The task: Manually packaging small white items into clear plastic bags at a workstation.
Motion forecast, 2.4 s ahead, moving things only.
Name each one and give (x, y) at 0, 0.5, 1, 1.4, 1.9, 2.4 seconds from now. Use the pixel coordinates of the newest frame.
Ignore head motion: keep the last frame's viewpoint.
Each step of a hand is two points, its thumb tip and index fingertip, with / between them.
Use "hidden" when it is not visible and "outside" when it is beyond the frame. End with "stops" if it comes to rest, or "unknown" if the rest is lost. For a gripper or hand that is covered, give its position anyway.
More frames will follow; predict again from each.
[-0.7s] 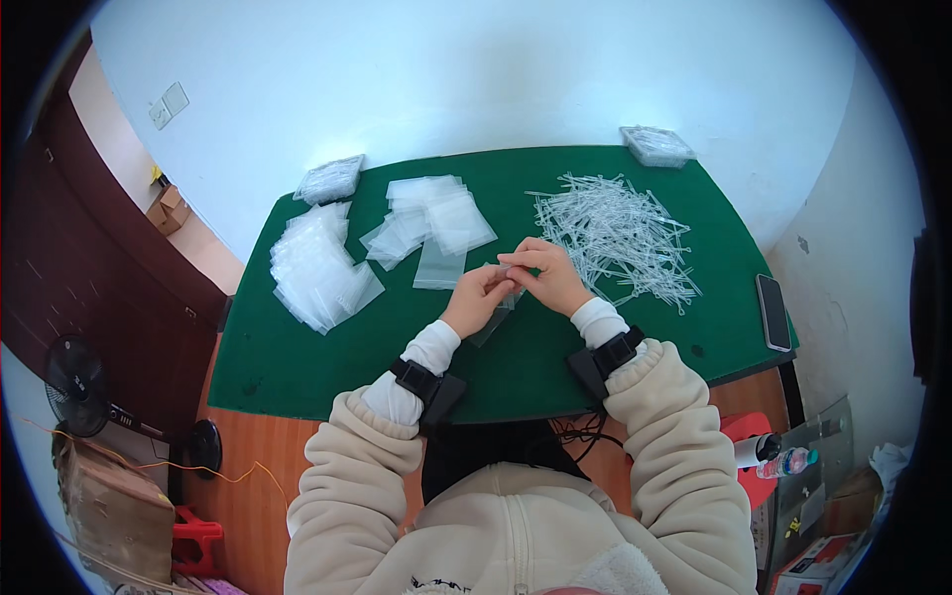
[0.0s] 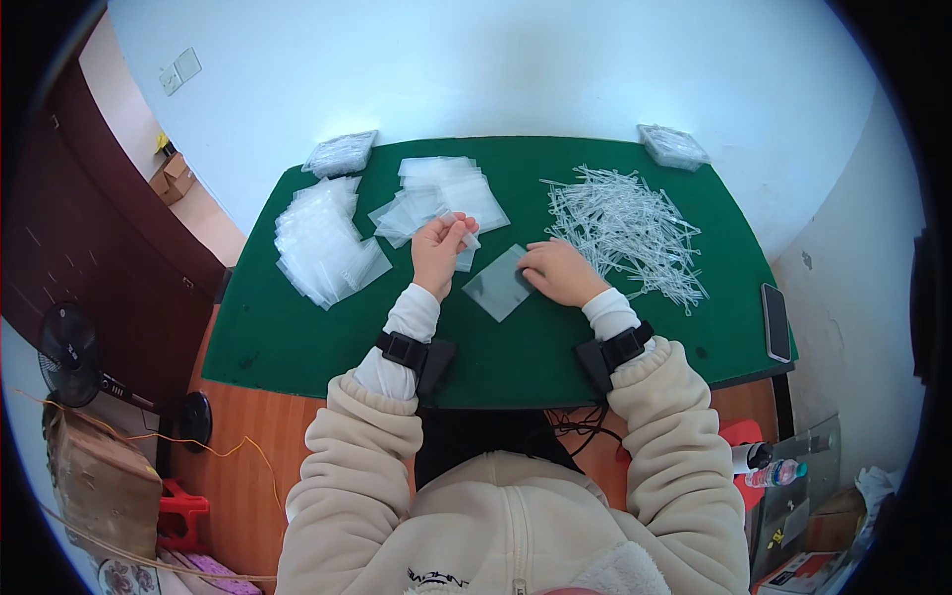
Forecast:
clear plastic zip bag: (500, 284) (514, 279) (522, 288) (492, 297) (492, 299) (508, 299)
small bundle of white plastic ties: (461, 232) (468, 235) (472, 236) (488, 240) (491, 245) (495, 261)
left hand: (461, 222)/(464, 216) (468, 224)/(473, 220) (469, 225)/(475, 220) (479, 227)/(487, 222) (490, 234)/(498, 230) (499, 246)/(505, 244)
right hand: (529, 278)/(521, 266) (541, 272)/(555, 255) (541, 273)/(549, 255) (523, 286)/(521, 275) (518, 286)/(512, 281) (519, 276)/(519, 271)

